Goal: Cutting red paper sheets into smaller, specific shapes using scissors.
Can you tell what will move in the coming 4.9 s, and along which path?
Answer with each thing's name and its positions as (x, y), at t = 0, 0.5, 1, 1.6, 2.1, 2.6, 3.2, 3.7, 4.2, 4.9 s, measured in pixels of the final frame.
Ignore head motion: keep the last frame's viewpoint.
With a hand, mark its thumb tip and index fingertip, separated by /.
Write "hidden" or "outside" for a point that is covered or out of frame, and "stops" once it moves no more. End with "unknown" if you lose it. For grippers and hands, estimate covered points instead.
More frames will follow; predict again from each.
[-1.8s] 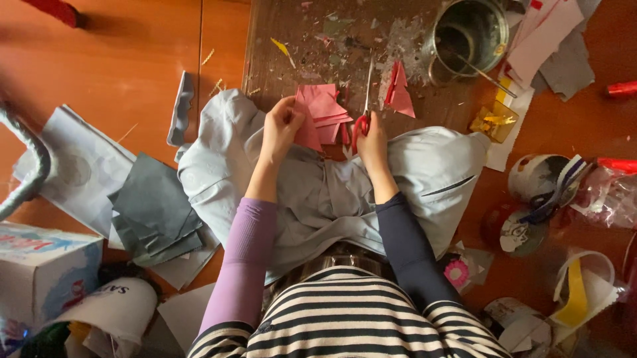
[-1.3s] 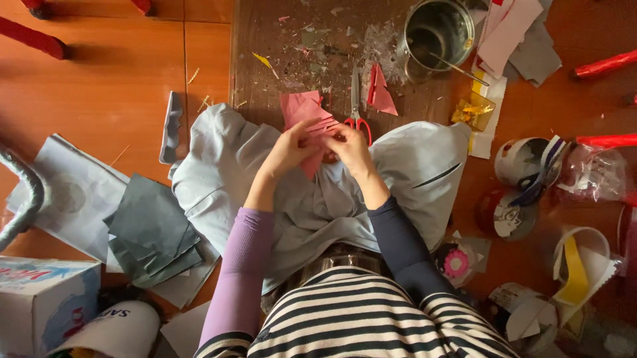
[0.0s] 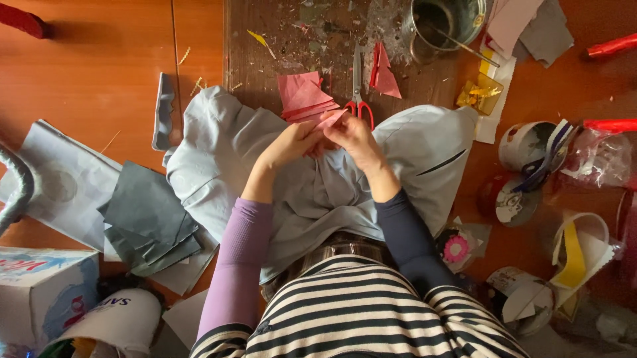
red-handled scissors: (357, 96) (357, 96) (356, 94) (307, 132) (308, 125) (308, 126) (309, 127) (332, 100) (353, 82) (353, 82)
red paper triangle: (330, 123) (316, 112) (292, 103) (296, 103) (297, 100) (298, 105) (298, 106) (282, 96) (308, 103) (279, 93)
left hand: (323, 130)/(330, 138) (310, 116)/(311, 119) (287, 102)/(292, 102) (291, 101)/(291, 99) (293, 102)/(295, 103) (293, 104)/(292, 106) (298, 114)/(290, 104) (285, 101)/(284, 91) (307, 111)/(307, 109) (279, 101)/(279, 91)
right hand: (326, 130)/(324, 120) (332, 115)/(331, 109) (354, 117)/(365, 82) (303, 147)/(305, 136) (300, 139)/(305, 137) (304, 144)/(304, 136) (305, 146)/(305, 139) (328, 111)/(332, 108) (319, 110)/(317, 105) (325, 106)/(333, 111)

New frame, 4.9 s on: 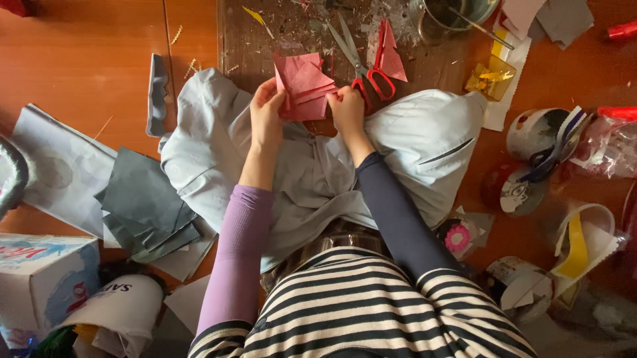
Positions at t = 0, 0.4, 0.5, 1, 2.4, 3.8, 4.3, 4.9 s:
red paper triangle: (281, 82) (281, 81) (283, 82) (289, 84) (292, 106) (299, 94) (310, 85) (314, 88)
red paper triangle: (311, 79) (311, 79) (311, 79) (311, 79) (311, 79) (341, 76) (341, 94) (336, 95)
narrow red paper strip: (317, 95) (320, 96) (321, 95) (375, 90) hidden hidden hidden hidden
left hand: (281, 90)/(281, 79) (280, 89)/(282, 80) (282, 91)/(285, 83) (286, 96)/(291, 88) (292, 104)/(295, 103) (288, 94)/(287, 84) (303, 96)/(290, 84) (299, 102)/(298, 88)
right hand: (329, 95)/(337, 99) (330, 94)/(336, 94) (333, 92)/(336, 95) (360, 89)/(360, 91) outside (360, 71)/(354, 54) (346, 87)/(338, 85) (339, 97)/(335, 97)

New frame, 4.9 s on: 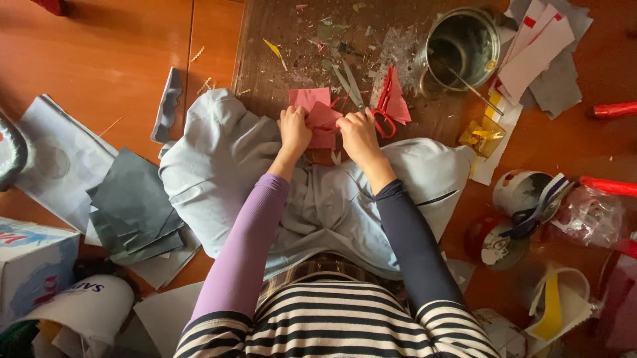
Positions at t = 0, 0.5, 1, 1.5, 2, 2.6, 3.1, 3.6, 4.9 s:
red paper triangle: (320, 115) (314, 104) (307, 125) (314, 128) (314, 114) (312, 119) (237, 114) (230, 113) (240, 108)
red paper triangle: (338, 124) (354, 112) (319, 132) (323, 138) hidden hidden hidden hidden hidden
thin red paper strip: (333, 102) (333, 102) (333, 102) (333, 102) (333, 102) (333, 102) (333, 102) (307, 112) (310, 113)
left hand: (304, 126)/(304, 113) (308, 112)/(305, 104) (308, 128)/(308, 108) (298, 114)/(309, 117) (309, 127)/(308, 102) (313, 125)/(311, 106) (225, 110)/(229, 102) (219, 108)/(225, 102) (229, 103)/(233, 98)
right hand: (342, 126)/(339, 125) (362, 117)/(362, 114) (324, 130)/(319, 122) (334, 120)/(320, 118) (327, 116)/(319, 107) (318, 118)/(315, 113) (336, 101)/(340, 103) (323, 106)/(325, 102) (305, 130)/(307, 125)

